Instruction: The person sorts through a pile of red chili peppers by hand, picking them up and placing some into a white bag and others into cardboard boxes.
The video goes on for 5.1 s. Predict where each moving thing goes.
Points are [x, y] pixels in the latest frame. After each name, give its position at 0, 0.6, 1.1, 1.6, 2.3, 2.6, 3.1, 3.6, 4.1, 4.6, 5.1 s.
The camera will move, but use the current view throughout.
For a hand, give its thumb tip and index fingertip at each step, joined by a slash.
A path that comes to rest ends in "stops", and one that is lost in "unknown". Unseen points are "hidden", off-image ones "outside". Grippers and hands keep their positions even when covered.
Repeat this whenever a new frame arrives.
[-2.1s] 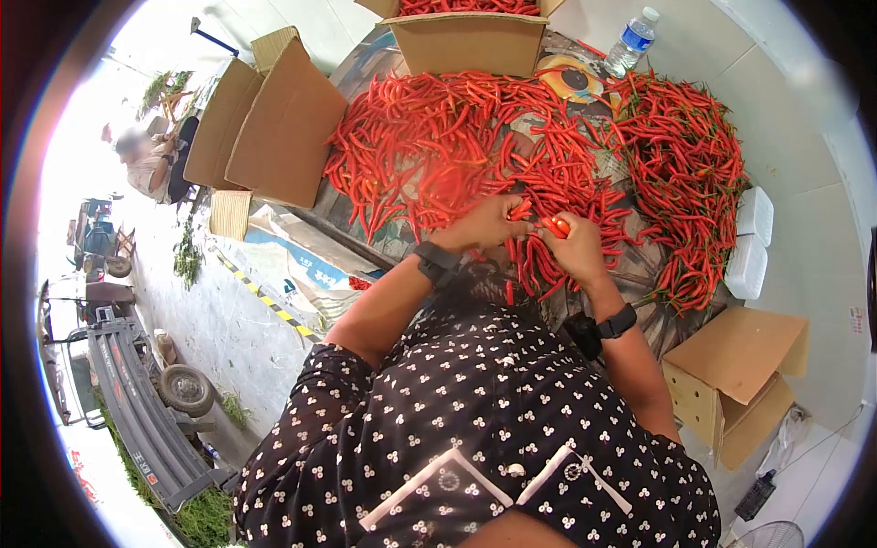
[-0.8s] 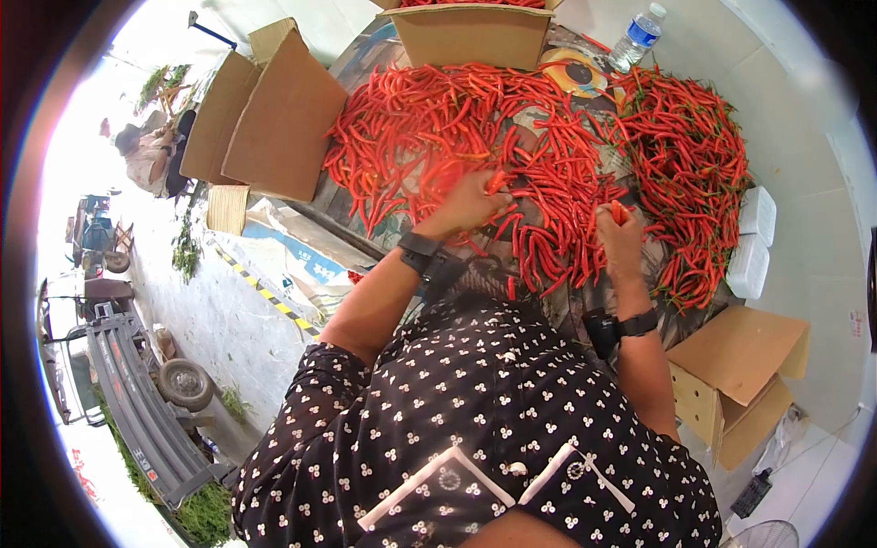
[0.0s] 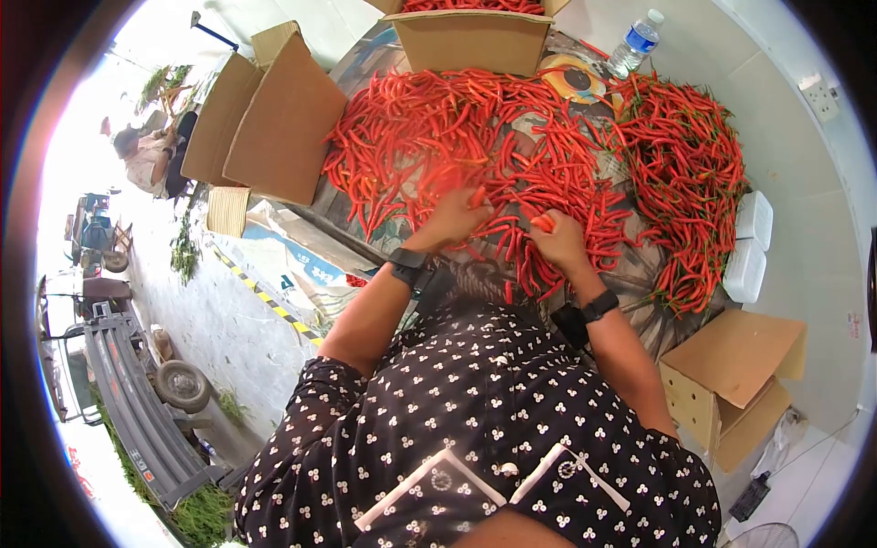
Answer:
handful of red chili peppers: [477, 197] [475, 202] [474, 204] [489, 219] [515, 156] [487, 152] [436, 149] [429, 152] [423, 155] [447, 180] [414, 203]
handful of red chili peppers: [543, 222] [552, 209] [575, 216] [563, 227] [557, 228] [558, 224] [559, 223] [558, 222] [559, 222] [530, 218] [525, 218]
left hand: [491, 209]/[487, 210] [490, 213]/[489, 212] [484, 217]/[482, 218] [495, 230]/[496, 225] [515, 172]/[515, 161] [517, 158]/[523, 151] [444, 127]/[451, 128] [476, 168]/[471, 163] [427, 163]/[425, 167] [450, 193]/[448, 186] [426, 214]/[424, 206]
right hand: [538, 229]/[542, 224] [546, 213]/[552, 201] [570, 221]/[568, 222] [558, 235]/[559, 222] [554, 235]/[555, 224] [553, 232]/[555, 219] [552, 232]/[554, 219] [552, 229]/[556, 219] [552, 230]/[556, 218] [527, 223]/[526, 207] [501, 226]/[498, 217]

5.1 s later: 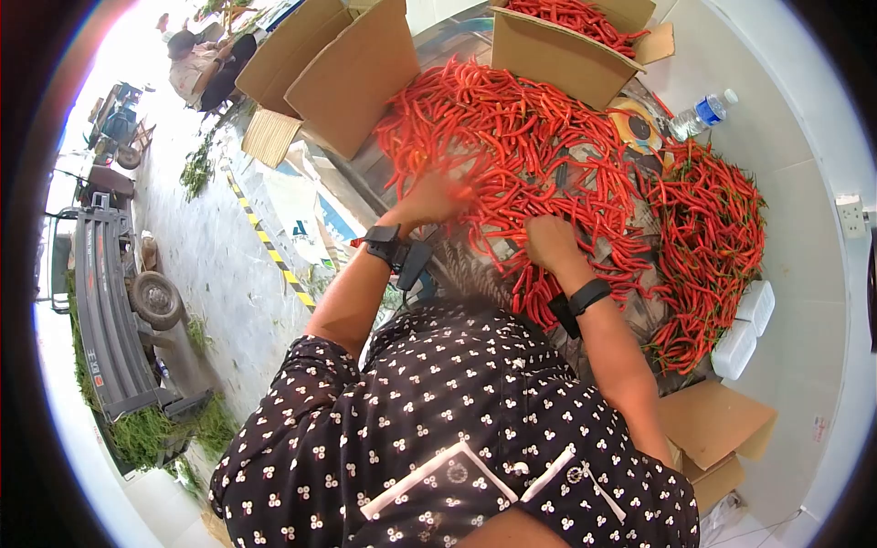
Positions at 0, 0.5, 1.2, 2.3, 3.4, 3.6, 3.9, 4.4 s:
handful of red chili peppers: [463, 192] [465, 206] [468, 224] [479, 168] [328, 238] hidden hidden hidden
handful of red chili peppers: [559, 240] [553, 239] [556, 233] [569, 241] [380, 232] [344, 243] hidden hidden
left hand: [473, 206]/[471, 198] [494, 261]/[497, 253] [480, 239]/[465, 219] [481, 186]/[490, 171] [341, 233]/[338, 227] [330, 239]/[319, 229] [349, 222]/[344, 201] [444, 202]/[444, 181]
right hand: [534, 240]/[533, 232] [550, 245]/[557, 236] [542, 239]/[550, 237] [554, 244]/[551, 245] [369, 245]/[369, 242] [337, 257]/[339, 247] [404, 232]/[401, 215] [551, 248]/[547, 234]

